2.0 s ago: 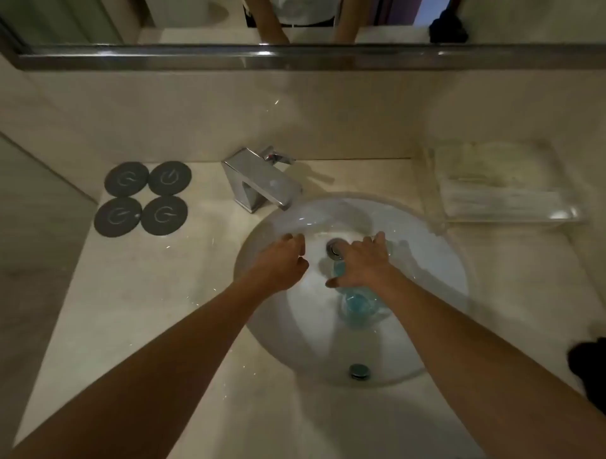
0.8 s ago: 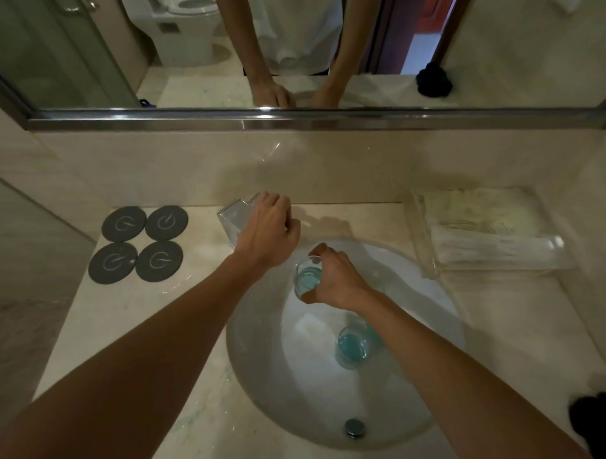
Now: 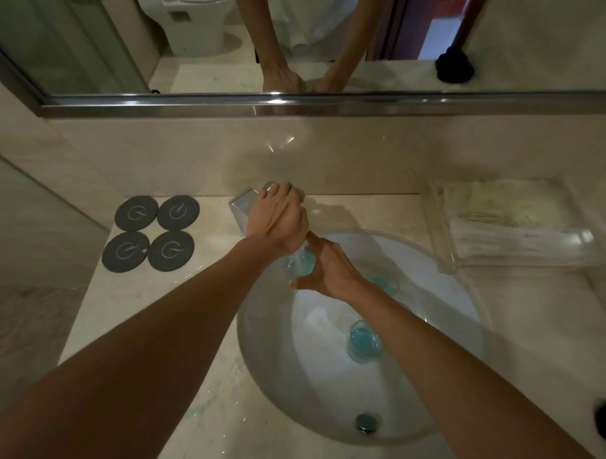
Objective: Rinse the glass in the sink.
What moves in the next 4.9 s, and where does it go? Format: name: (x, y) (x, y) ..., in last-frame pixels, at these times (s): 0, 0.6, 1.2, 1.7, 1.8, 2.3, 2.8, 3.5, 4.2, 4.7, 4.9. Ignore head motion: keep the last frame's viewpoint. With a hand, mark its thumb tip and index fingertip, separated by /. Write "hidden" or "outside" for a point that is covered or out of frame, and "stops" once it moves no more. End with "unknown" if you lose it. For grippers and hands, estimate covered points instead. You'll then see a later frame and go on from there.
clear drinking glass: (301, 263) (306, 263) (306, 267) (297, 269) (294, 271) (297, 275) (308, 283) (317, 286) (305, 271) (299, 272) (298, 272)
left hand: (299, 202)/(299, 196) (275, 267)/(273, 263) (296, 270)/(297, 268) (288, 277)/(287, 270) (282, 273)/(277, 267) (281, 269)/(282, 267) (279, 266)/(281, 261) (276, 271)/(285, 272) (274, 266)/(287, 255) (273, 263)/(282, 258) (290, 290)/(304, 281)
right hand: (285, 284)/(297, 238) (285, 288)/(306, 243) (283, 285)/(303, 253) (277, 292)/(299, 254) (271, 299)/(292, 258) (284, 301)/(299, 260) (296, 311)/(311, 271) (312, 308)/(321, 270) (288, 293)/(309, 260) (281, 290)/(305, 260) (284, 296)/(301, 262)

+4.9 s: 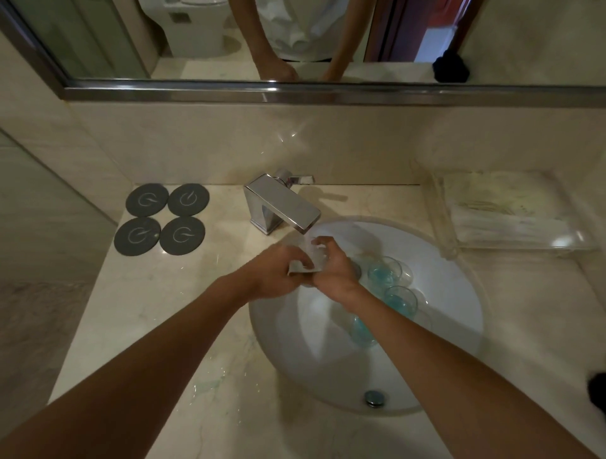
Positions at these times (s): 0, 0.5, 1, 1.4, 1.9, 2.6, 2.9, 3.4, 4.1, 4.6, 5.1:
clear drinking glass: (309, 254) (312, 252) (312, 262) (318, 255) (318, 254) (320, 259) (316, 255) (322, 252) (314, 264) (314, 256) (318, 253)
left hand: (302, 271)/(314, 262) (312, 278)/(324, 275) (298, 276)/(306, 271) (304, 269)/(308, 274) (289, 264)/(303, 256) (311, 280)/(311, 281) (320, 274)/(310, 278) (331, 262)/(308, 273) (297, 263)/(300, 253) (303, 258)/(307, 248) (313, 267)/(325, 247)
right hand: (295, 277)/(310, 246) (303, 278)/(310, 239) (303, 288)/(303, 243) (302, 290)/(309, 253) (309, 281)/(320, 249) (311, 289)/(315, 254) (294, 284)/(305, 244) (311, 280)/(319, 239) (304, 292)/(314, 249) (298, 281)/(317, 240) (299, 278)/(321, 239)

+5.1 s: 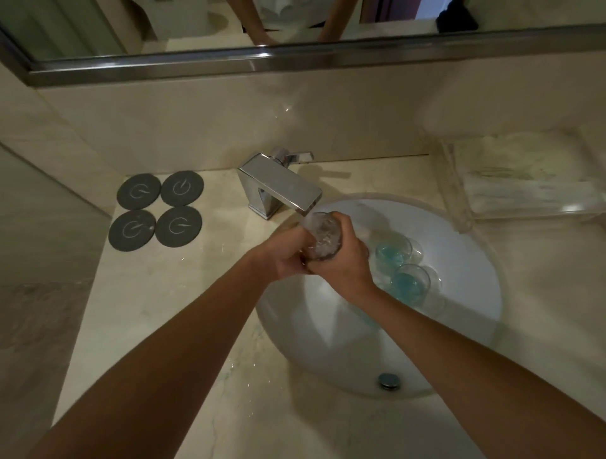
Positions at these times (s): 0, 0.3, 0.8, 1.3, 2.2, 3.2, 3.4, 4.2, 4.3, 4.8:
clear drinking glass: (322, 236) (322, 235) (321, 237) (316, 236) (312, 239) (305, 237) (308, 239) (314, 246) (311, 242) (309, 236)
left hand: (317, 250)/(330, 229) (315, 246)/(326, 223) (329, 237)/(325, 224) (303, 223)/(321, 238) (299, 218)/(317, 255) (298, 217)/(317, 242) (309, 221)/(318, 241) (316, 225)/(311, 231) (311, 222)/(308, 230) (309, 209)/(318, 232)
right hand: (304, 263)/(324, 220) (296, 261)/(325, 216) (296, 261)/(324, 217) (303, 241)/(304, 252) (315, 216)/(311, 237) (292, 242)/(319, 245) (295, 251)/(322, 248) (314, 246)/(315, 240) (313, 233)/(318, 235) (287, 251)/(307, 218)

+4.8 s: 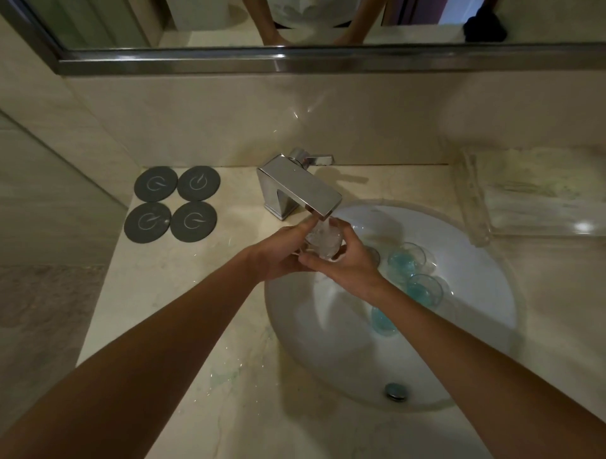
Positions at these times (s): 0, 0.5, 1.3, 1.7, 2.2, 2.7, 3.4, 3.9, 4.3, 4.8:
clear drinking glass: (324, 240) (313, 253) (247, 240) (223, 241) (226, 247) stops
clear drinking glass: (383, 321) (383, 321) (383, 321) (383, 321) (383, 321) (396, 323) (386, 307) (340, 269) (336, 238) (334, 250)
left hand: (326, 214)/(333, 237) (307, 220)/(312, 260) (229, 258)/(228, 245) (208, 256)/(204, 242) (237, 287)/(232, 295) (348, 309)/(346, 298) (339, 308)/(339, 300) (343, 264)/(329, 259) (325, 241)/(329, 240) (321, 230)/(323, 228)
right hand: (302, 255)/(323, 222) (304, 253)/(314, 246) (227, 264)/(251, 223) (207, 265)/(225, 221) (275, 280)/(281, 240) (388, 347)/(379, 292) (389, 326)/(373, 284) (340, 289)/(335, 247) (316, 264)/(330, 221) (313, 269)/(330, 238)

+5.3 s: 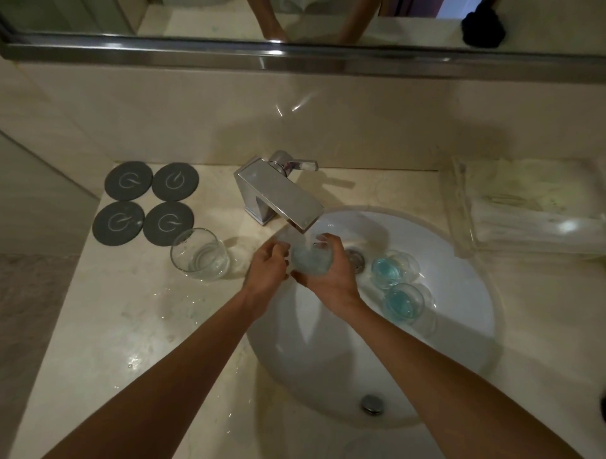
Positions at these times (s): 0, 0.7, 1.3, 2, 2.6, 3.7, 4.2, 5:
clear drinking glass: (310, 256) (317, 262) (320, 258) (328, 281) (319, 260) (316, 250) stops
left hand: (281, 246)/(293, 245) (310, 264)/(308, 250) (309, 263)/(308, 255) (307, 251)/(314, 256) (317, 247)/(320, 253) (305, 234)/(310, 239) (324, 271)/(316, 269) (300, 268)/(306, 270)
right hand: (288, 275)/(314, 239) (297, 278)/(317, 245) (295, 276)/(315, 244) (319, 256)/(312, 282) (331, 246)/(314, 249) (334, 242)/(325, 241) (337, 237)/(317, 245) (330, 231)/(314, 245)

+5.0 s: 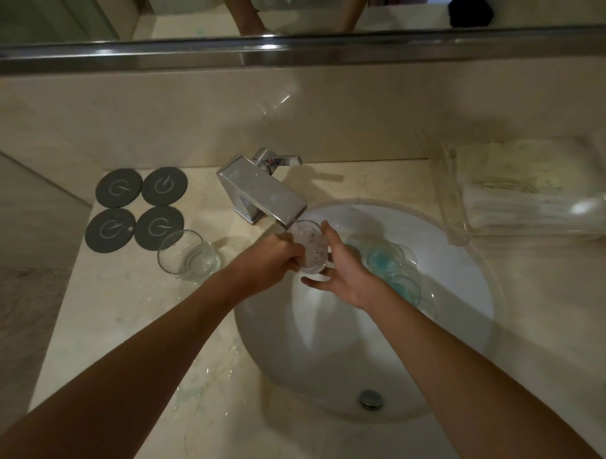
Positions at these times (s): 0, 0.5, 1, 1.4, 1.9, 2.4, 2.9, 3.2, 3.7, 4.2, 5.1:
clear drinking glass: (308, 247) (305, 249) (312, 255) (311, 246) (305, 260) (303, 247) (305, 247) (305, 244) (307, 241) (306, 243) (300, 263)
left hand: (291, 264)/(297, 266) (289, 277)/(292, 260) (298, 271)/(301, 256) (318, 268)/(315, 270) (287, 248)/(291, 245) (298, 252)/(314, 239) (298, 249)/(305, 232) (297, 243)/(294, 227) (306, 252)/(314, 222) (332, 269)/(317, 218) (316, 262)/(302, 249)
right hand: (319, 225)/(304, 240) (302, 247)/(304, 239) (307, 241)/(302, 247) (313, 238)/(307, 242) (302, 254)/(303, 255) (307, 241)/(304, 244) (304, 236)/(316, 238) (309, 239)/(312, 237) (313, 237)/(316, 233) (315, 258)/(306, 251) (309, 257)/(301, 259)

